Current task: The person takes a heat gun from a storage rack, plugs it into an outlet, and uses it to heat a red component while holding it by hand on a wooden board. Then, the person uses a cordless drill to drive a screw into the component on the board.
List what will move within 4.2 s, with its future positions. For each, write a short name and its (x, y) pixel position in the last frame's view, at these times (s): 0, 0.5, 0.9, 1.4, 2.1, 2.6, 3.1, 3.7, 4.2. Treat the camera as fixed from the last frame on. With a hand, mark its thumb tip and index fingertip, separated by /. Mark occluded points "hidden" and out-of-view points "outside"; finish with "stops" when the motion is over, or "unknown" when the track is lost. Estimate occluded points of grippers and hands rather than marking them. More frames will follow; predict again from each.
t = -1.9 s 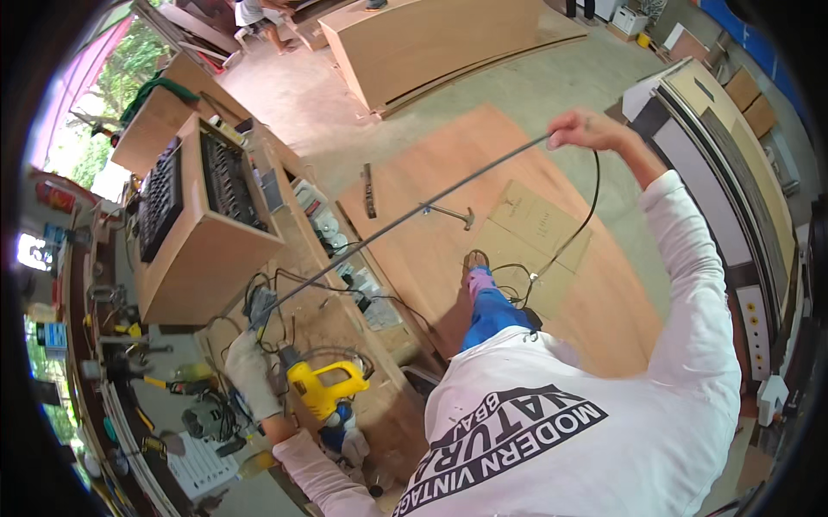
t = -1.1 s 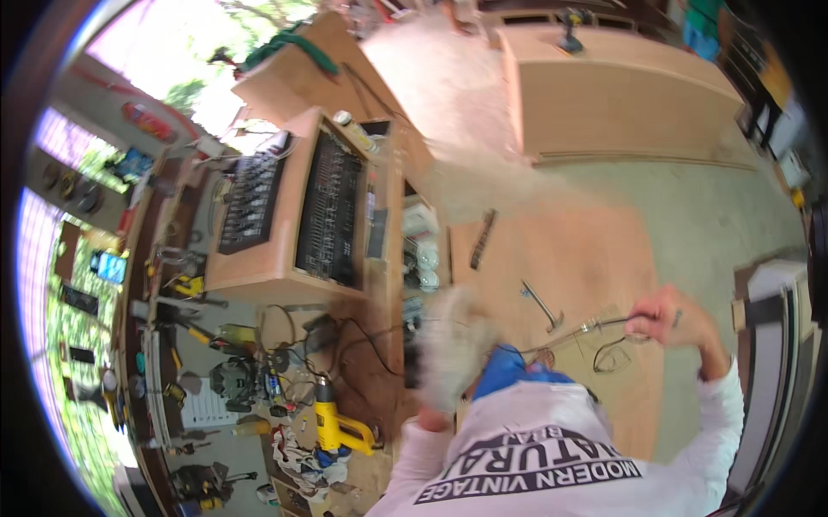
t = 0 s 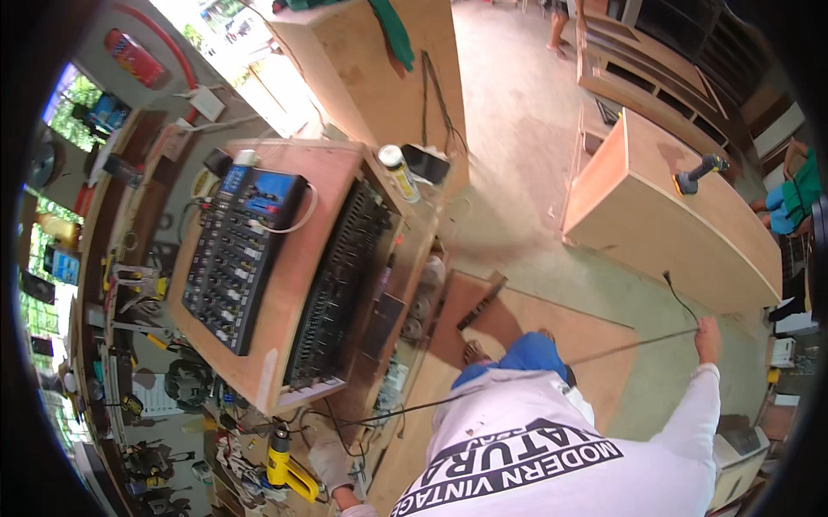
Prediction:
black power cord with plug: (634, 345) (615, 290) (618, 283) (587, 259) (556, 169) (529, 202) (522, 216) (537, 219) (568, 184)
white power strip with twisted orange cable: hidden hidden hidden (339, 131) (339, 131) (339, 131) (339, 131) (308, 139) (430, 83)
left hand: (332, 440)/(330, 440) (342, 473)/(345, 476) (414, 464)/(417, 467) (456, 295)/(446, 292) (557, 191)/(554, 188) (534, 213)/(537, 222) (271, 110)/(262, 115) (284, 131)/(281, 139) (377, 68)/(380, 75)
right hand: (702, 328)/(702, 322) (654, 304)/(653, 308) (652, 268)/(650, 272) (616, 249)/(619, 260) (592, 150)/(582, 143) (548, 215)/(532, 200) (533, 220)/(526, 221) (554, 223)/(551, 229) (581, 182)/(574, 189)

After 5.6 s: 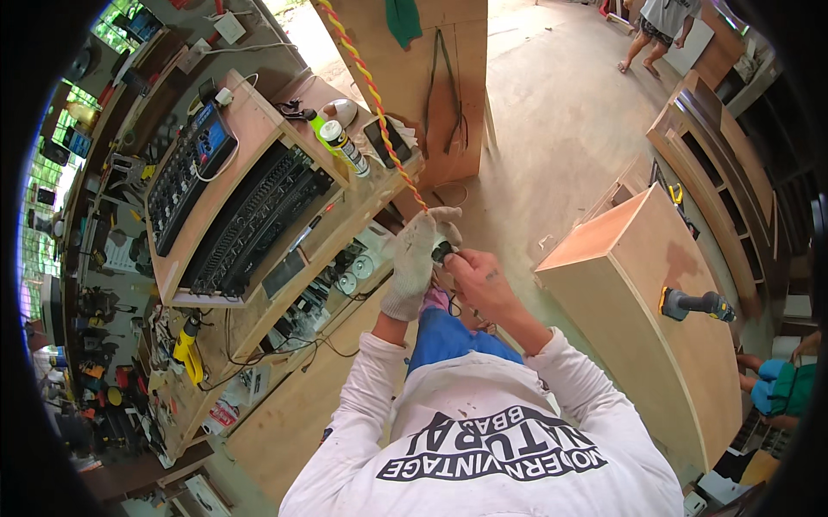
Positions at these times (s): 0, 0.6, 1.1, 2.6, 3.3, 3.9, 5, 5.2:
black power cord with plug: (442, 255) (399, 239) (383, 211) (430, 92) (388, 120) (321, 361) stops
white power strip with twisted orange cable: (436, 242) (372, 209) (348, 181) (407, 86) (345, 113) (354, 90) hidden hidden
left hand: (431, 220)/(456, 219) (373, 323)/(371, 314) (374, 450)/(377, 457) (406, 424)/(412, 427) (403, 431)/(410, 433) (398, 439)/(405, 440) (441, 445)/(444, 444) (441, 448)/(444, 447)
right hand: (449, 257)/(448, 273) (396, 233)/(393, 231) (373, 196)/(371, 192) (428, 93)/(435, 90) (401, 143)/(408, 128) (386, 145)/(386, 124) (403, 183)/(410, 157) (409, 258)/(405, 235)

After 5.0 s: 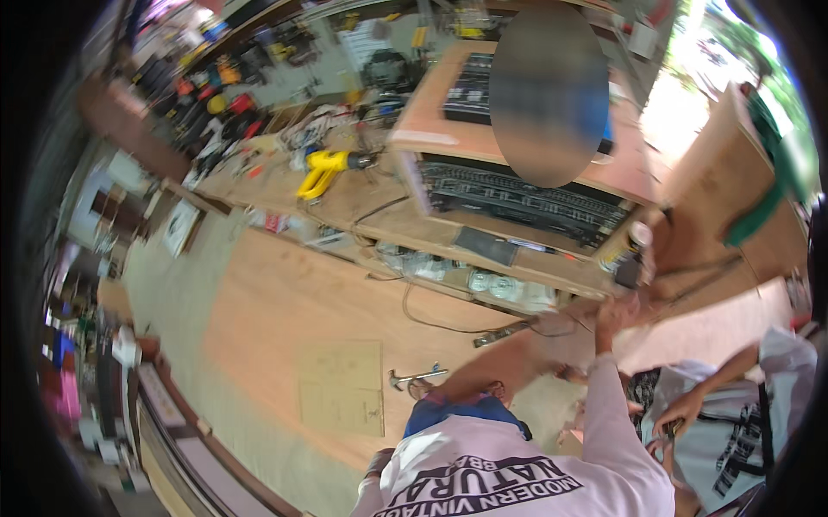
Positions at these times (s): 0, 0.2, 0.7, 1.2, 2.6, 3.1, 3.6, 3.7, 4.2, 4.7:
yellow heat gun: (325, 168) (325, 168) (325, 168) (320, 170) (267, 182) (237, 222) (220, 270) (219, 272) (229, 273) (223, 236)
flat red plastic scraper: (255, 172) (255, 172) (255, 172) (255, 172) (255, 177) (252, 179) (249, 187) (247, 189) (248, 193) (270, 199)
left hand: (398, 452)/(398, 452) (396, 455)/(396, 455) (357, 442)/(359, 443) (323, 405)/(328, 408) (259, 189)/(262, 173) (256, 190)/(260, 173) (252, 202)/(257, 184) (250, 204)/(256, 187) (255, 210)/(254, 200) (277, 199)/(286, 198)
right hand: (613, 298)/(637, 292) (549, 335)/(566, 321) (377, 332)/(380, 327) (303, 193)/(312, 191) (251, 188)/(269, 182) (223, 238)/(238, 232) (207, 293)/(226, 277) (206, 298)/(225, 280) (220, 279)/(238, 280) (213, 244)/(226, 248)

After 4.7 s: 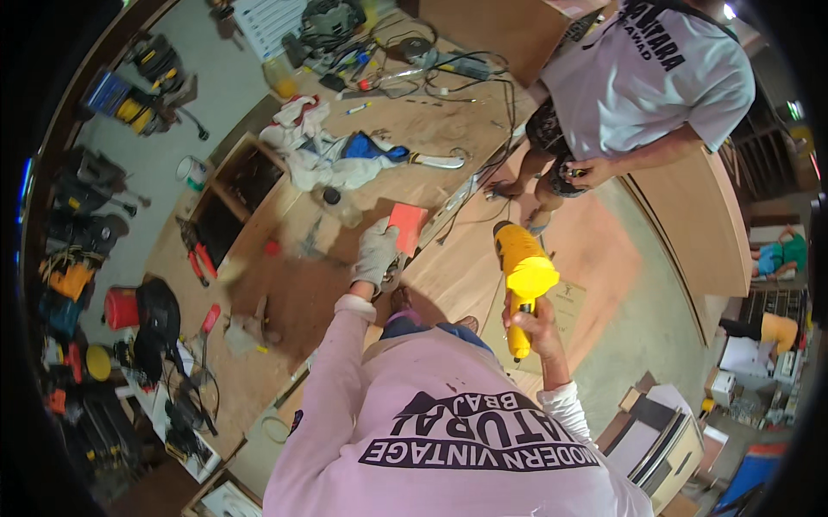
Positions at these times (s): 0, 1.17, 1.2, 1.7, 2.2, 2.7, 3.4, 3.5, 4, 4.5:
yellow heat gun: (524, 271) (487, 255) (487, 256) (507, 241) (502, 243) (492, 255) (491, 251) (501, 241) (487, 254) (489, 246)
flat red plastic scraper: (406, 226) (434, 210) stops
left hand: (395, 227)/(396, 218) (417, 212)/(418, 207) (417, 212)/(418, 206) (420, 214)/(419, 209) (419, 219)/(417, 214) (419, 217)/(415, 215) (413, 217)/(410, 214) (417, 215)/(416, 213) stops
right hand: (513, 317)/(513, 298) (504, 287)/(488, 290) (504, 288)/(488, 290) (521, 279)/(505, 276) (518, 282)/(501, 277) (514, 294)/(498, 282) (514, 291)/(499, 287) (522, 278)/(507, 275) (514, 291)/(498, 279) (513, 286)/(498, 274)

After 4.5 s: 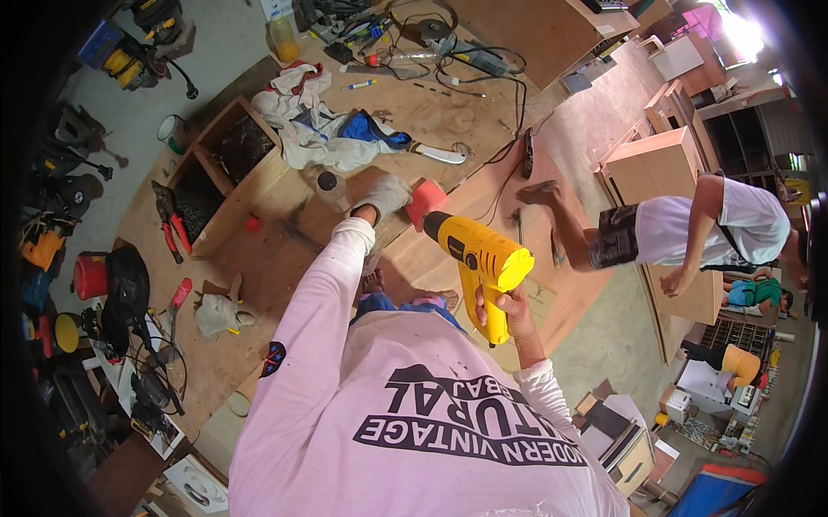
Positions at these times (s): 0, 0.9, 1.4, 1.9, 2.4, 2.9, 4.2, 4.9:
yellow heat gun: (484, 257) (549, 259) (488, 266) (500, 239) (514, 235) (519, 244) (523, 238) (531, 238)
flat red plastic scraper: (426, 203) (410, 205) (407, 203) (411, 210) (418, 204) (425, 193) stops
left hand: (408, 204)/(407, 201) (401, 193)/(408, 189) (395, 195)/(393, 176) (404, 198)/(407, 187) (410, 193)/(415, 182) (416, 187)/(420, 177) (417, 178)/(422, 168) (417, 180)/(421, 170)
right hand: (503, 300)/(486, 283) (564, 304)/(538, 273) (510, 308)/(490, 285) (517, 283)/(499, 267) (533, 283)/(515, 262) (539, 296)/(522, 268) (541, 293)/(523, 266) (545, 293)/(527, 268)

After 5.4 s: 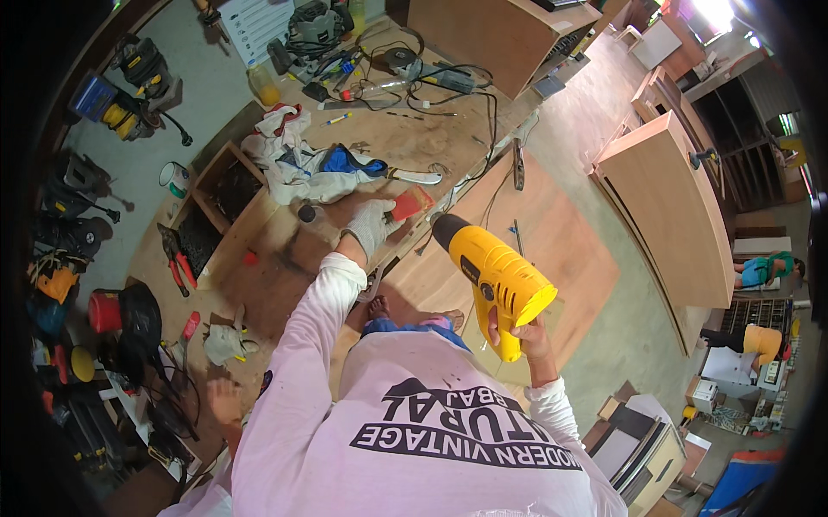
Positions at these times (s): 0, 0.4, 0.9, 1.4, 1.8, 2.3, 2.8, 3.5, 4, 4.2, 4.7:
yellow heat gun: (498, 274) (506, 279) (522, 258) (508, 257) (528, 249) (429, 204) (330, 276) (392, 143) (406, 139) (415, 136) (440, 124)
flat red plastic scraper: (410, 204) (402, 217) (402, 229) (406, 224) (397, 239) (334, 343) (288, 387) (298, 369) (331, 344) (332, 329) (405, 242)
left hand: (391, 202)/(393, 199) (388, 208)/(398, 204) (391, 213)/(399, 208) (395, 208)/(398, 201) (388, 225)/(389, 216) (316, 352)/(315, 341) (280, 393)/(279, 381) (281, 377)/(282, 361) (310, 348)/(314, 335) (313, 332)/(316, 323) (398, 234)/(408, 230)
right hand: (511, 333)/(501, 293) (529, 336)/(510, 303) (545, 311)/(523, 285) (527, 307)/(510, 280) (540, 303)/(525, 272) (472, 255)/(449, 208) (400, 294)/(359, 270) (432, 150)/(404, 142) (439, 143)/(417, 136) (451, 135)/(432, 123) (451, 242)/(441, 226)

